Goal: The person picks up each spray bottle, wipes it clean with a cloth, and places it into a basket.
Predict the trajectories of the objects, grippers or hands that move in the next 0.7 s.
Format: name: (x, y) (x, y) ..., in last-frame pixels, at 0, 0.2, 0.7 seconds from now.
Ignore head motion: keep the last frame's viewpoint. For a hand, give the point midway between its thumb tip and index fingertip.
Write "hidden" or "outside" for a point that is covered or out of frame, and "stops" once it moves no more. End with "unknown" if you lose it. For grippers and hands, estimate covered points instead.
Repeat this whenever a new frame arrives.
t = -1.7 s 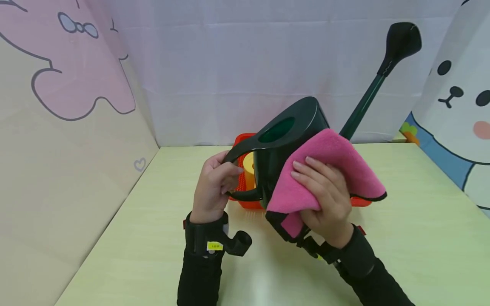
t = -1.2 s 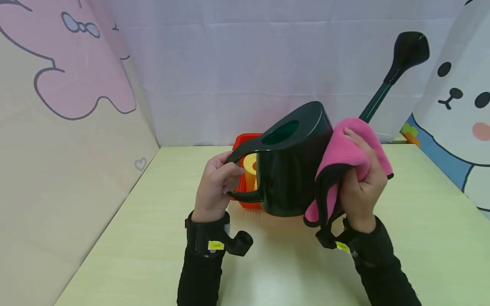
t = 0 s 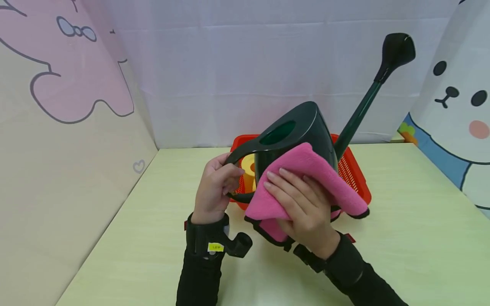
pink cloth with black trim: (305, 189) (326, 176) (345, 169)
right hand: (265, 196) (296, 180) (345, 146)

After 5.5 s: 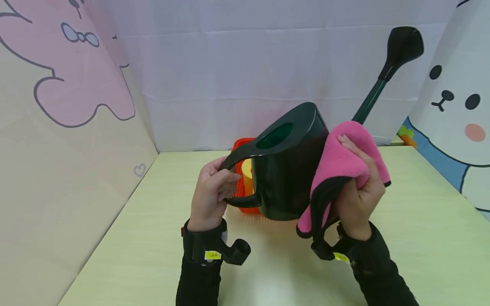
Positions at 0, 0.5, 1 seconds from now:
pink cloth with black trim: (342, 171) (333, 174) (287, 201)
right hand: (343, 152) (312, 171) (248, 211)

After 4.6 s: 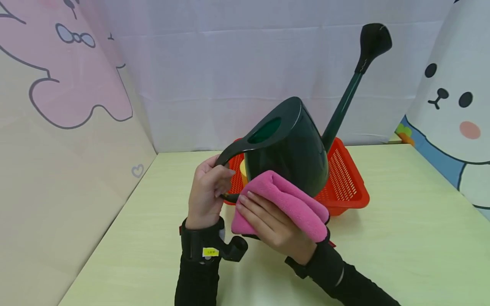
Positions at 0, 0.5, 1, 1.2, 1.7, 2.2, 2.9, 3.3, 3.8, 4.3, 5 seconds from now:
dark green watering can: (287, 156) (282, 149) (281, 153) (279, 154) (279, 148) (278, 147) (278, 152) (288, 151) (287, 149) (286, 159) (283, 160)
pink cloth with black trim: (279, 205) (307, 186) (335, 168) (328, 171) (289, 196) (318, 183) (330, 171) (288, 200) (297, 193) (337, 170) (318, 178)
left hand: (227, 169) (224, 169) (219, 171) (218, 170) (218, 169) (216, 171) (216, 171) (227, 168) (227, 168) (228, 171) (226, 172)
right hand: (244, 209) (277, 198) (334, 154) (322, 161) (251, 204) (288, 193) (307, 176) (247, 211) (259, 204) (331, 156) (298, 169)

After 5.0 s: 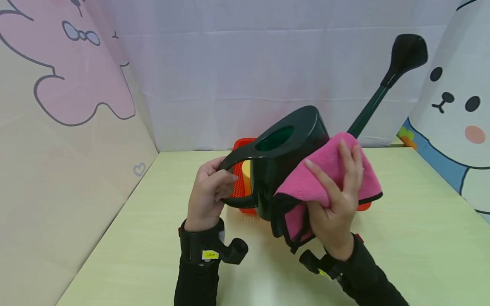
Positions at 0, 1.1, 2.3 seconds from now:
dark green watering can: (289, 163) (289, 161) (303, 161)
pink cloth with black trim: (325, 182) (322, 180) (307, 191)
left hand: (231, 173) (233, 174) (254, 175)
right hand: (304, 172) (294, 186) (269, 201)

